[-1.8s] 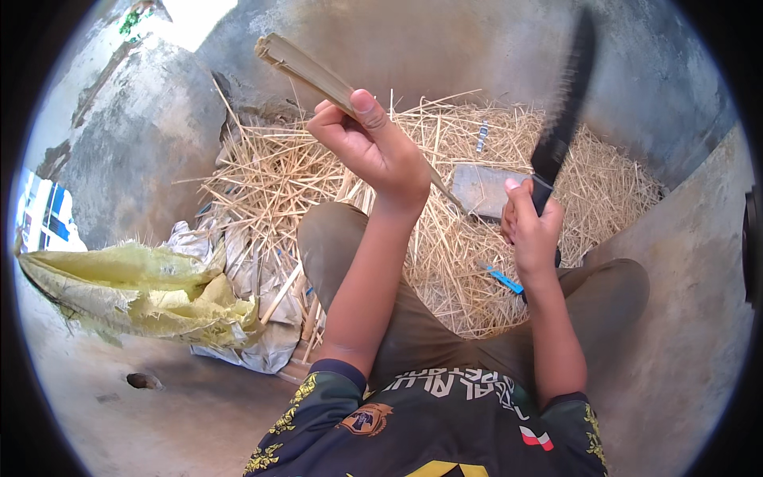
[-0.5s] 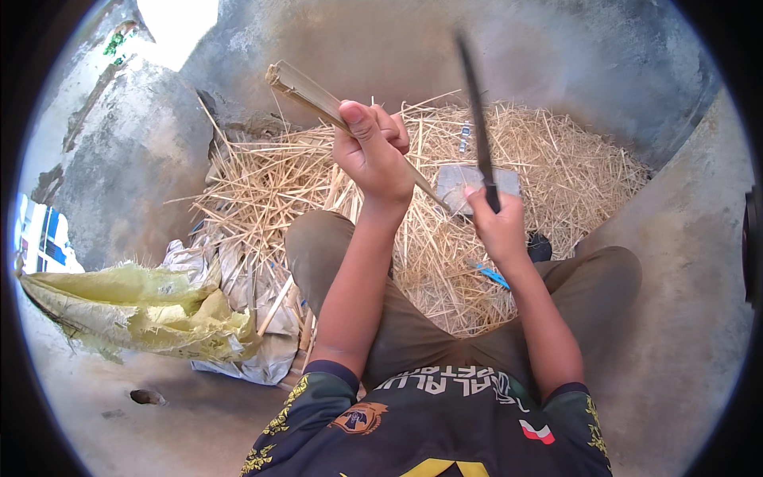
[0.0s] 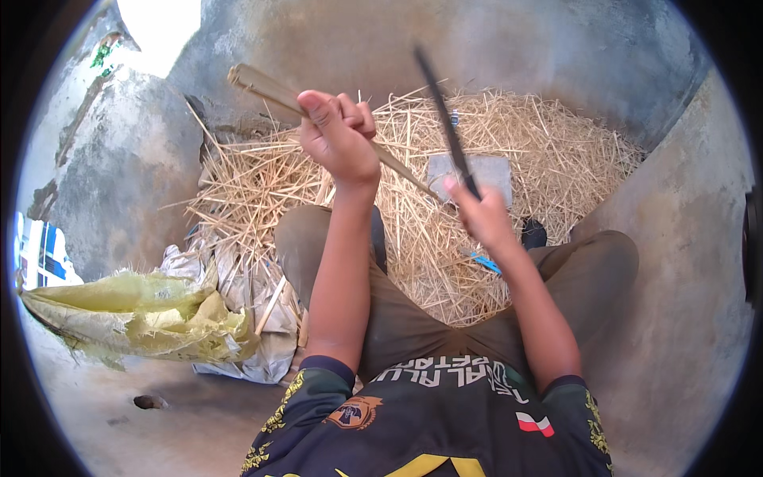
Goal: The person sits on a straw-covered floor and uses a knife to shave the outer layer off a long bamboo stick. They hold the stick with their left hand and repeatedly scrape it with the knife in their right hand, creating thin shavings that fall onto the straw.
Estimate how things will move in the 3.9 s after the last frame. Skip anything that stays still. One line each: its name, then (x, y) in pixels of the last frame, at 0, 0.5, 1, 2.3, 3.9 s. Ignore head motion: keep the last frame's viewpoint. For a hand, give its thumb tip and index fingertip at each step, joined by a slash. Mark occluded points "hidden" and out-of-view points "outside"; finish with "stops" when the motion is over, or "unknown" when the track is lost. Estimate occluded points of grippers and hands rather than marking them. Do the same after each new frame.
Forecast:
long bamboo stick: (379, 153) (370, 152) (381, 153) (359, 163) (363, 162)
large black knife: (451, 137) (441, 184) (450, 205) (487, 141) (467, 156)
left hand: (297, 98)/(333, 120) (287, 102)/(332, 120) (301, 91)/(346, 113) (277, 99)/(336, 131) (268, 110)/(318, 133)
right hand: (451, 187)/(466, 210) (442, 221)/(463, 236) (454, 233)/(464, 241) (482, 188)/(493, 194) (466, 193)/(478, 205)

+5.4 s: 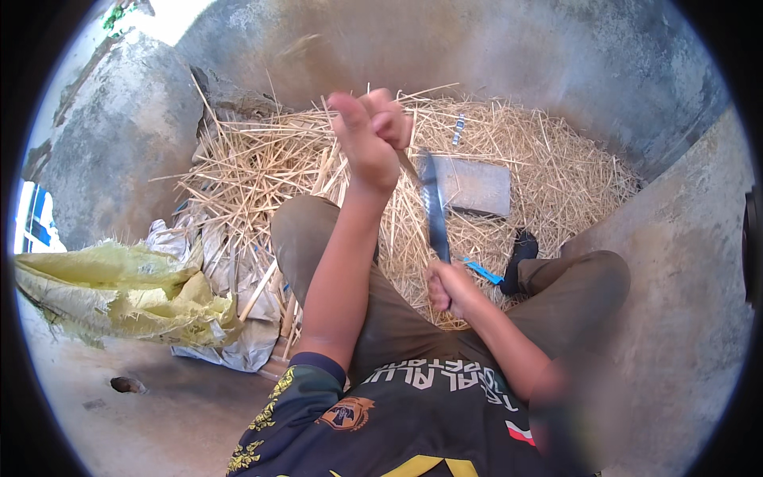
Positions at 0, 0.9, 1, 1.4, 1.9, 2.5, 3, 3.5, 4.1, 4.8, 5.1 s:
long bamboo stick: (404, 161) (338, 110) (354, 104) (348, 101) (358, 106) (365, 101) (353, 95) (341, 109) (342, 96) (341, 86) (378, 141)
large black knife: (435, 221) (621, 214) (445, 230) (631, 208) (624, 201) (438, 214) (440, 219) (453, 212) (531, 124) (445, 222) (535, 95)
left hand: (301, 105)/(365, 131) (292, 113)/(354, 132) (303, 112)/(366, 129) (308, 115)/(368, 131) (324, 122)/(378, 131) (322, 122)/(378, 132) (354, 128)/(384, 132) (329, 118)/(372, 132) (332, 105)/(371, 130) (326, 95)/(369, 118) (315, 92)/(361, 121)
right hand: (442, 251)/(450, 265) (544, 204)/(535, 228) (455, 248)/(461, 264) (571, 194)/(560, 224) (573, 193)/(559, 223) (456, 253)/(459, 266) (447, 246)/(454, 257) (448, 254)/(457, 267) (508, 182)/(516, 201) (458, 239)/(462, 252) (489, 152)/(499, 180)

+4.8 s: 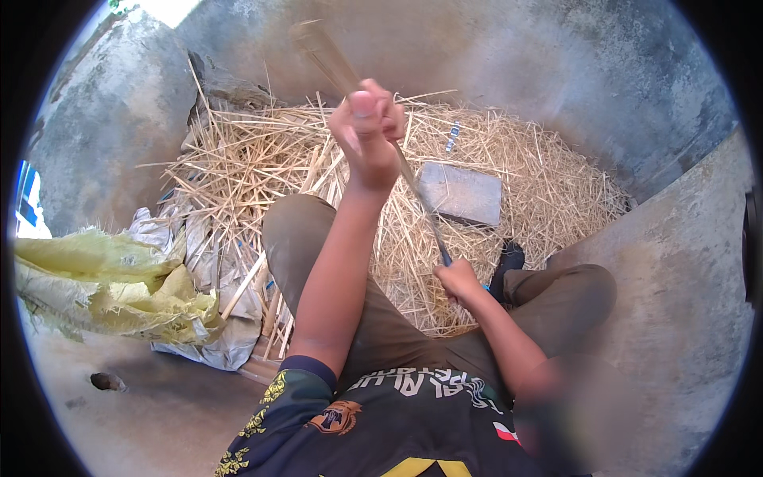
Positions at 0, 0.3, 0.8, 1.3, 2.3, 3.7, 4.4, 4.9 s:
long bamboo stick: (349, 83) (383, 145) (356, 101) (353, 108) (352, 108) (394, 148) (381, 149) (383, 156)
large black knife: (435, 229) (540, 110) (506, 141) (519, 145) (534, 154) (445, 221) (461, 178) (465, 183)
left hand: (334, 92)/(373, 120) (322, 88)/(364, 122) (307, 68)/(359, 115) (298, 84)/(354, 130) (304, 84)/(355, 129) (336, 79)/(374, 118) (302, 90)/(355, 125) (295, 98)/(349, 127)
right hand: (448, 247)/(451, 260) (489, 163)/(498, 192) (483, 190)/(486, 207) (486, 195)/(495, 218) (499, 202)/(504, 226) (438, 253)/(443, 264) (461, 217)/(469, 233) (466, 218)/(474, 232)

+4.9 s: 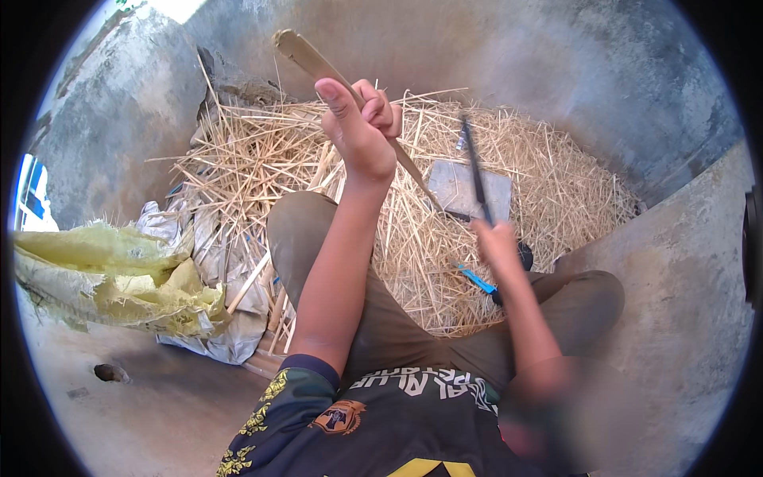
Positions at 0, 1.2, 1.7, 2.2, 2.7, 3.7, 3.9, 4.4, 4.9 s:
long bamboo stick: (397, 151) (399, 154) (413, 155) (406, 115) (481, 93) (503, 90) (492, 93) (489, 91) (508, 97)
large black knife: (478, 182) (566, 103) (443, 202) (465, 160) (532, 136) (500, 146) (671, 71) (478, 172) (569, 92)
left hand: (310, 90)/(363, 121) (312, 80)/(358, 115) (329, 61)/(372, 101) outside/(344, 47) outside outside outside outside outside
right hand: (478, 217)/(486, 232) (522, 148)/(524, 171) (457, 232)/(466, 244) (476, 203)/(491, 221) (522, 179)/(530, 200) (503, 177)/(522, 189) (623, 79)/(634, 116) (478, 212)/(485, 219) (541, 133)/(557, 163)

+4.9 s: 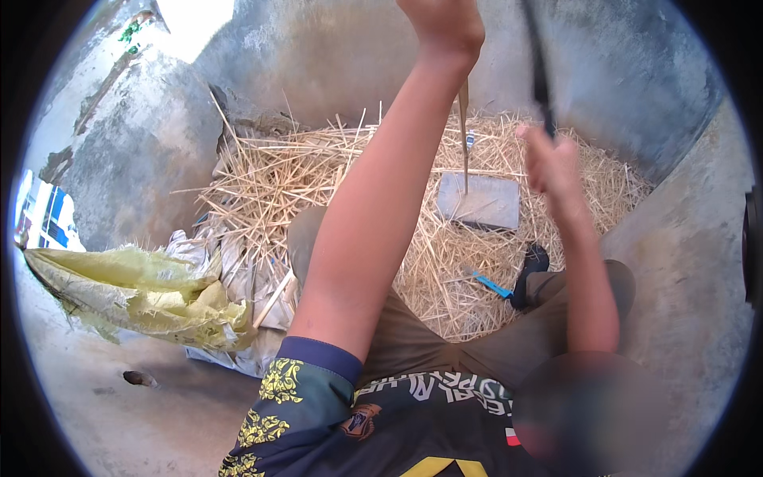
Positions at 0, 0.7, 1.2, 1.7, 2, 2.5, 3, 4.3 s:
long bamboo stick: (463, 101) (454, 91) (432, 92) (450, 92) (449, 88) (467, 88) (438, 74) (421, 81)
large black knife: (540, 83) (472, 174) (648, 68) (474, 186) (474, 170) (477, 201) (470, 201) (500, 115)
left hand: outside outside outside outside outside outside outside outside/(368, 1)
right hand: (520, 130)/(540, 156) (466, 221)/(485, 225) (586, 75)/(588, 121) (473, 222)/(482, 226) (474, 208)/(486, 214) (478, 225)/(484, 229) (463, 240)/(473, 243) (492, 156)/(498, 172)

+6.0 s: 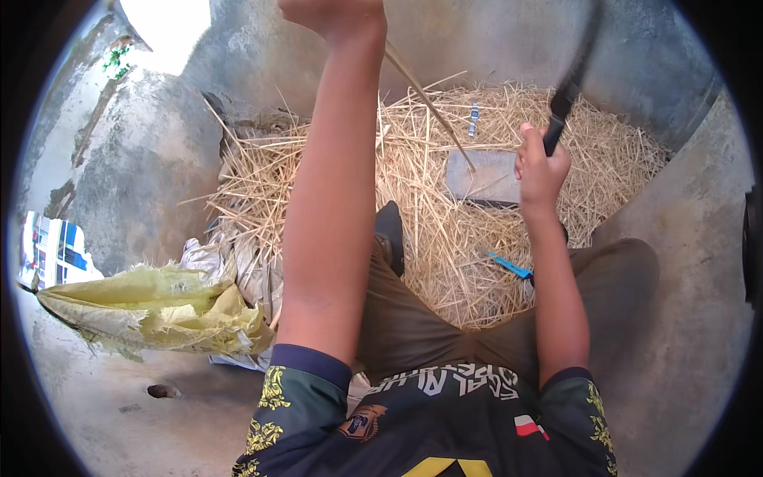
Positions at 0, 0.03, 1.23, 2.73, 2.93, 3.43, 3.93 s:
long bamboo stick: (403, 69) (405, 69) (424, 76) (416, 79) (447, 85) (467, 111) (466, 94)
large black knife: (569, 89) (576, 115) (489, 118) (593, 95) (479, 159) (482, 164) (485, 156)
right hand: (516, 143)/(516, 162) (521, 140)/(517, 160) (490, 162)/(497, 183) (538, 137)/(536, 163) (485, 204)/(490, 214) (484, 198)/(489, 209) (499, 195)/(500, 209)

